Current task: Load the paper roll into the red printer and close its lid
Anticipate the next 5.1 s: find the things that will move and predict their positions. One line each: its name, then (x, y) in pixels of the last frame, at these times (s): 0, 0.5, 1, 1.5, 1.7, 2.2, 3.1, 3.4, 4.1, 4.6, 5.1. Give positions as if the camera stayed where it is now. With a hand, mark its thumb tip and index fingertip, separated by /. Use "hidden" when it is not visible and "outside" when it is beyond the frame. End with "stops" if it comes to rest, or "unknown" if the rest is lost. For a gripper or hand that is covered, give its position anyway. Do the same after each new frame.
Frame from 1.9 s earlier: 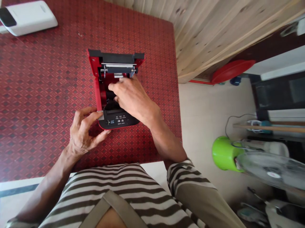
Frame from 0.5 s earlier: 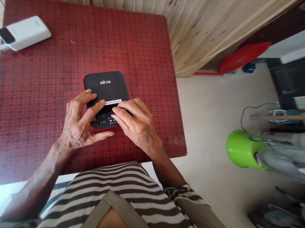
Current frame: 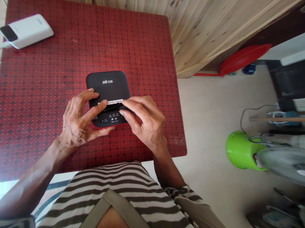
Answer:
red and black printer with hinged lid: (108, 98) (109, 99) (110, 98) (110, 98) (110, 99) (108, 93) stops
dark paper roll with white ends: hidden hidden hidden hidden hidden (109, 97) (107, 95) (119, 87) (135, 87) stops
dark paper roll with white ends: hidden (138, 110) (138, 110) (138, 110) (138, 110) (138, 110) (138, 110) (138, 110) (138, 110) (137, 110) (126, 96)
left hand: (111, 126)/(106, 105) (104, 126)/(90, 109) (104, 127)/(93, 116) (105, 126)/(94, 114) (105, 126)/(95, 115) (106, 127)/(93, 115) (105, 126)/(95, 113) (108, 127)/(92, 113) (105, 126)/(93, 111) (104, 125)/(95, 110) (107, 128)/(95, 111)
right hand: (123, 110)/(115, 106) (148, 100)/(143, 107) (144, 100)/(142, 105) (143, 103)/(139, 107) (127, 111)/(129, 99) (118, 122)/(129, 97) (109, 91)/(98, 94) (114, 93)/(111, 85) (129, 95)/(131, 83) (131, 114)/(131, 109) (121, 111)/(118, 92)

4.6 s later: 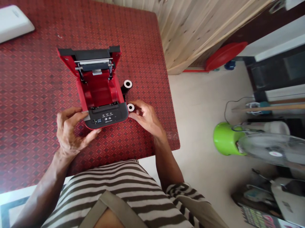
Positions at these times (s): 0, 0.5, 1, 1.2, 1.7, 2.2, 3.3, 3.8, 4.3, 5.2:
red and black printer with hinged lid: (99, 92) (99, 93) (99, 92) (99, 92) (99, 92) (98, 93) (101, 98) stops
dark paper roll with white ends: (131, 108) (119, 95) (99, 95) (98, 99) (99, 99) (100, 99) hidden hidden hidden hidden
left hand: (98, 126)/(87, 111) (101, 129)/(88, 112) (102, 129)/(88, 112) (101, 128)/(88, 112) (101, 129)/(87, 113) (65, 88)/(38, 36) (108, 129)/(99, 104) (108, 125)/(98, 104) (96, 131)/(83, 118) (98, 129)/(86, 118)
right hand: (125, 113)/(125, 108) (115, 111)/(110, 92) (102, 95)/(95, 97) (97, 95)/(94, 100) (99, 92)/(95, 97) (102, 111)/(102, 115) (107, 110)/(98, 112) (129, 109)/(121, 109) (124, 119)/(125, 107) (124, 121)/(125, 124)

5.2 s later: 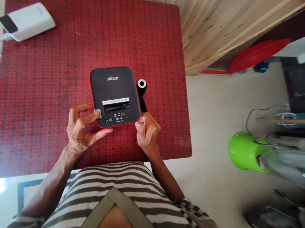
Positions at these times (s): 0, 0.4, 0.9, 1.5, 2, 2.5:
red and black printer with hinged lid: (115, 97) (115, 96) (112, 90) stops
dark paper roll with white ends: hidden (113, 97) (113, 97) (111, 93) (165, 109) (140, 110)
left hand: (108, 127)/(97, 115) (110, 126)/(99, 115) (110, 126)/(98, 113) (109, 125)/(100, 111) (110, 124)/(99, 109) (110, 124)/(97, 109)
right hand: (135, 122)/(134, 125) (127, 123)/(133, 127) (117, 94)/(111, 99) (110, 92)/(104, 93) (153, 114)/(157, 106) (136, 114)/(135, 107)

